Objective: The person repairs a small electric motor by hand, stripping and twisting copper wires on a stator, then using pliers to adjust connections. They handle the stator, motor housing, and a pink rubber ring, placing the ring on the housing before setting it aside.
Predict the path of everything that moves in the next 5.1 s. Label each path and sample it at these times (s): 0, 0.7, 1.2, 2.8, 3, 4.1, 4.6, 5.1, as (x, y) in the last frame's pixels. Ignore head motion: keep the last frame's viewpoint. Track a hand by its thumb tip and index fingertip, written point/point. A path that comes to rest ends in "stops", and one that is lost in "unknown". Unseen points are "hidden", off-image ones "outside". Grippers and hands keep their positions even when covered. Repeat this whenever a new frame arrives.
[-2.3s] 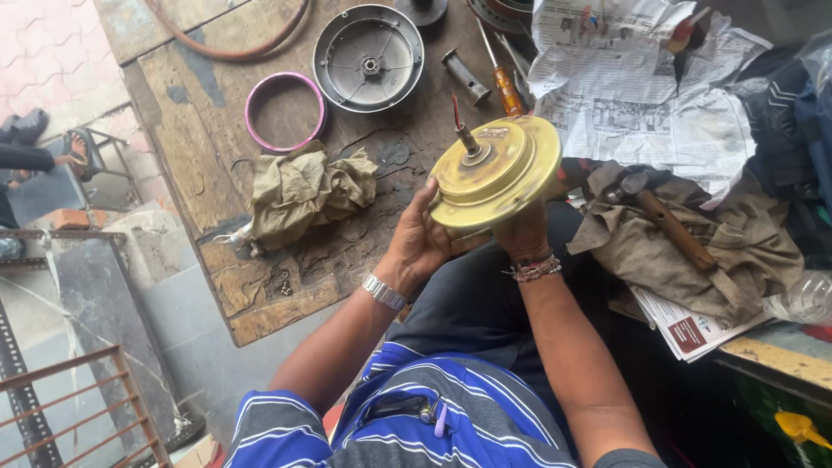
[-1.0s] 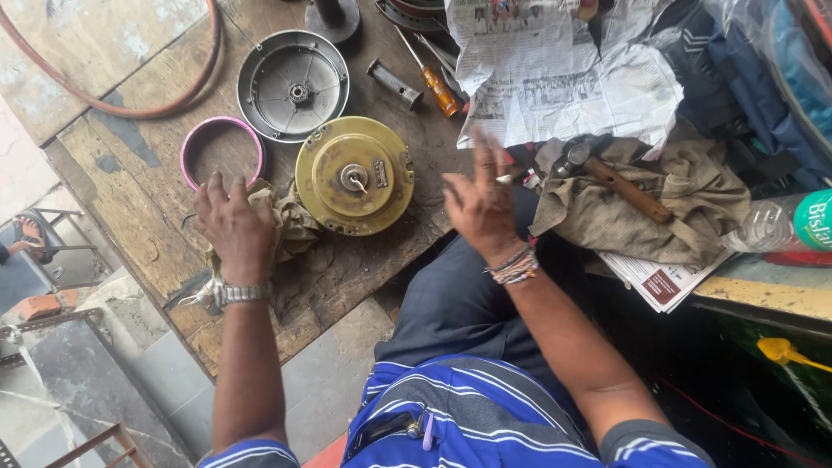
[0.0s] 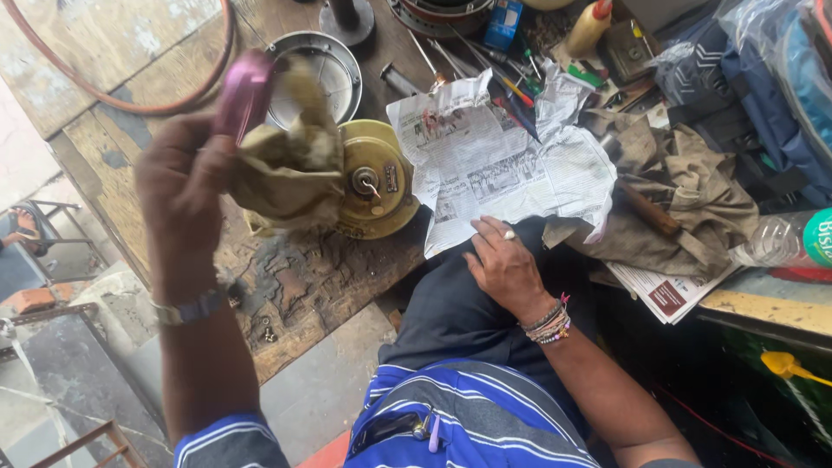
pink ring: (243, 97) (468, 217) (485, 174) (469, 192) (506, 170) (465, 131) (439, 178) (457, 191)
khaki rag: (294, 162) (357, 178) (368, 198) (475, 195) (312, 216) (220, 240) stops
crumpled newspaper sheet: (501, 159) (522, 170) (522, 170) (522, 170) (522, 170) (507, 179) (518, 194) (518, 194)
left hand: (220, 142)/(228, 132) (442, 236)/(442, 208) (343, 232)/(322, 195) (412, 207)/(438, 205) (244, 204)/(228, 168) (483, 166)/(476, 135) (438, 145)/(436, 137) (449, 155)/(446, 141)
right hand: (468, 257)/(473, 238) (473, 208)/(477, 175) (507, 178)/(513, 162) (527, 207)/(519, 181) (553, 172)/(538, 155) (500, 13)/(507, 8) unknown

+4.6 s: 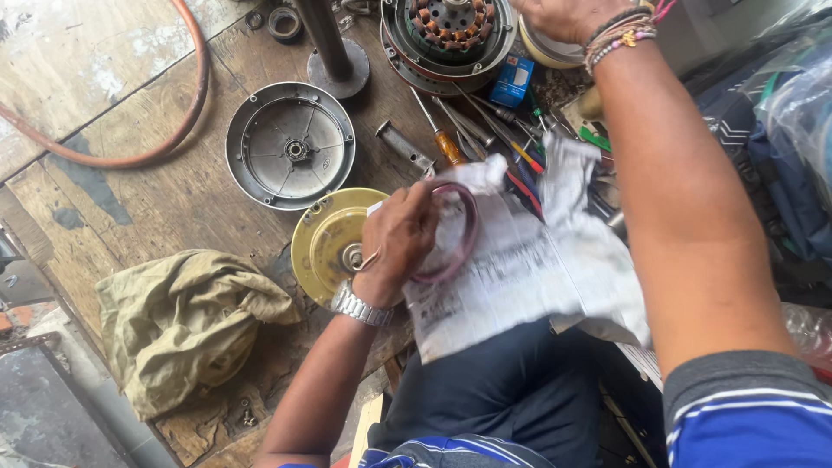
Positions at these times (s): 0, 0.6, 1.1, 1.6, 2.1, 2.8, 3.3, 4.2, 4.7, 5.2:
pink ring: (437, 233) (457, 250) (444, 250) (450, 258) (452, 260) (454, 258) (450, 243) (448, 230) (445, 231) (453, 220)
reddish-brown sandpaper piece: hidden hidden hidden hidden hidden hidden (516, 77) (452, 231) (467, 210) (481, 192)
left hand: (436, 201)/(435, 192) (449, 214)/(446, 198) (433, 224)/(425, 202) (434, 229)/(430, 216) (438, 232)/(434, 220) (440, 231)/(437, 217) (437, 209)/(432, 194) (445, 207)/(445, 208) (443, 201)/(442, 204) (463, 201)/(462, 198)

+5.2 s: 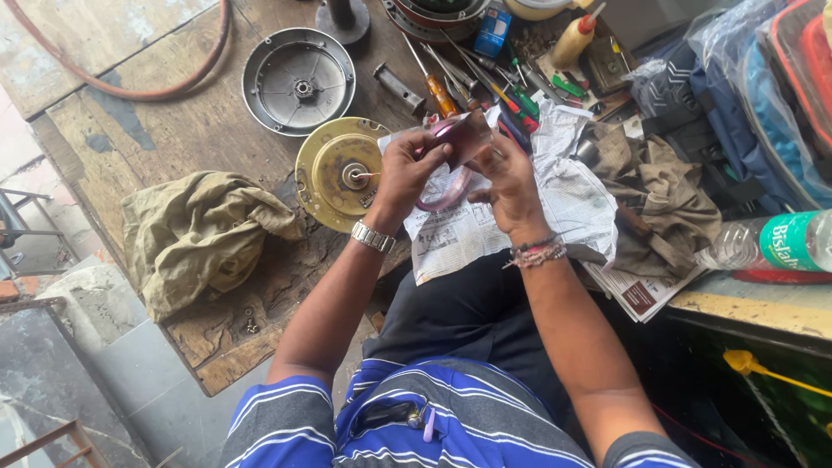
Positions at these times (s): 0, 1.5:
left hand: (451, 148)/(451, 148) (484, 121)/(478, 115)
right hand: (480, 148)/(479, 131) (452, 183)/(444, 175)

